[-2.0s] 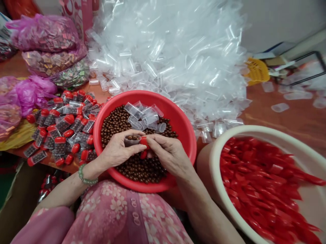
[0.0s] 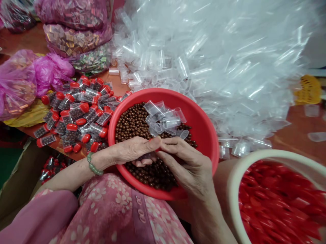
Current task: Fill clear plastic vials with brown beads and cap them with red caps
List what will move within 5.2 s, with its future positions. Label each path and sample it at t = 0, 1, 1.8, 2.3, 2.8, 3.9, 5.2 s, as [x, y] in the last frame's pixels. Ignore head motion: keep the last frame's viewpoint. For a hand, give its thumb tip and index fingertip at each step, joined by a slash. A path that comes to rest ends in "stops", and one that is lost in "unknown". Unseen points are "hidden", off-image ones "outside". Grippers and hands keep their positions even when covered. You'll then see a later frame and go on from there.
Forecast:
clear plastic vial of brown beads: [147, 157] [150, 143] [148, 135] [147, 137] [145, 142] [149, 140] [128, 133]
red vial cap: [158, 147] [168, 165] [174, 123] [154, 133] [149, 137] [152, 134] [131, 127]
left hand: [164, 137]/[148, 163] [154, 115]/[159, 154] [156, 112]/[163, 140] [167, 151]/[152, 149] [162, 157]/[157, 154] [169, 154]/[157, 151] [143, 134]/[138, 132]
right hand: [157, 154]/[153, 147] [162, 154]/[158, 138] [178, 120]/[175, 123] [156, 140]/[151, 131] [152, 142]/[144, 136] [139, 159]/[146, 123] [149, 148]/[161, 118]

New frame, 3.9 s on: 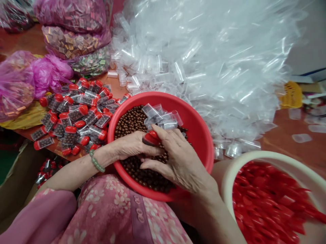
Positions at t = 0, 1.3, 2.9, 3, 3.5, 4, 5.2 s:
clear plastic vial of brown beads: [149, 143] [129, 137] hidden hidden hidden hidden hidden
red vial cap: [152, 138] [131, 130] hidden hidden hidden hidden hidden
left hand: [168, 158]/[156, 154] [143, 138]/[138, 135] [144, 146]/[141, 143] [141, 143]/[141, 140] [138, 129]/[144, 125] [149, 149]/[156, 128] [156, 151]/[155, 149]
right hand: [139, 162]/[146, 127] [148, 151]/[160, 121] [153, 149]/[155, 157] [152, 150]/[148, 155] [140, 154]/[135, 140] [149, 154]/[140, 138] [147, 148]/[149, 142]

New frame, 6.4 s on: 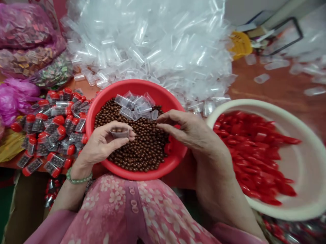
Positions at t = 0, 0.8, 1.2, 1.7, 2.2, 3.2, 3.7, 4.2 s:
clear plastic vial of brown beads: [120, 134] [127, 135] [122, 135] [124, 137] [121, 137] [124, 138] [118, 139] [115, 135]
red vial cap: hidden [164, 136] [153, 133] [130, 117] [116, 126] [116, 130] [110, 133] [117, 127]
left hand: [131, 139]/[132, 131] [138, 140]/[137, 133] [133, 142]/[132, 133] [136, 144]/[133, 137] [136, 145]/[133, 142] [132, 143]/[130, 146] [133, 143]/[133, 142] [122, 133]/[127, 136]
right hand: [158, 127]/[156, 126] [162, 148]/[161, 148] [155, 145]/[150, 141] [132, 129]/[132, 123] [123, 134]/[119, 133] [126, 140]/[117, 136] [105, 129]/[98, 120] [118, 150]/[113, 123]

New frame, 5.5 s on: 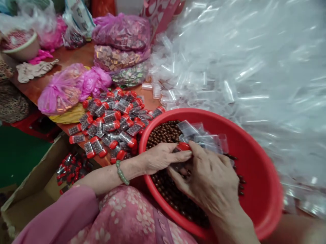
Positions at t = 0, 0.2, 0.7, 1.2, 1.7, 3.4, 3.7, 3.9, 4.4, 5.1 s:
clear plastic vial of brown beads: [180, 155] [165, 157] [68, 158] hidden hidden hidden hidden hidden hidden hidden
red vial cap: [183, 146] [166, 147] [71, 152] hidden hidden hidden hidden hidden hidden hidden
pile of filled red-capped vials: [112, 124] [112, 124] [112, 124] [112, 124] [112, 124] [112, 124] [114, 123] [115, 124] [114, 121] [113, 131]
left hand: [208, 155]/[191, 160] [186, 153]/[175, 158] [75, 158]/[71, 151] [112, 179]/[111, 174] unknown
right hand: [167, 159]/[186, 140] [156, 164]/[164, 135] [133, 157]/[123, 127] [129, 151]/[115, 126] [122, 146]/[109, 128] [120, 158]/[117, 158] [124, 156]/[121, 158] [110, 153]/[109, 154] [100, 154]/[101, 154] [115, 118]/[120, 104]

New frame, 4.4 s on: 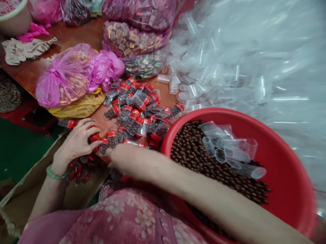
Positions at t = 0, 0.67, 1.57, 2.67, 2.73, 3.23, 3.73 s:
pile of filled red-capped vials: [133, 119] [126, 129] [121, 130] [119, 138] [117, 138] [132, 145] [125, 150]
left hand: [103, 141]/[103, 133] [75, 125]/[72, 123] unknown
right hand: [113, 158]/[113, 157] [126, 113]/[131, 97] [97, 139]/[94, 127] [90, 165]/[84, 137] [86, 167]/[79, 142] [135, 102]/[142, 91] [112, 143]/[105, 125]

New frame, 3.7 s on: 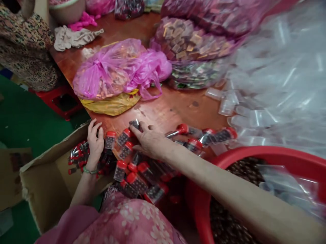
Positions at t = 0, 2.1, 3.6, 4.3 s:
pile of filled red-capped vials: [148, 159] [146, 141] [138, 133] [111, 142]
left hand: [102, 128]/[103, 124] [146, 168]/[152, 161] [128, 171]/[130, 160] [136, 129]/[134, 122]
right hand: [136, 147]/[132, 126] [203, 144]/[212, 143] [172, 144]/[169, 123] [123, 158]/[118, 141]

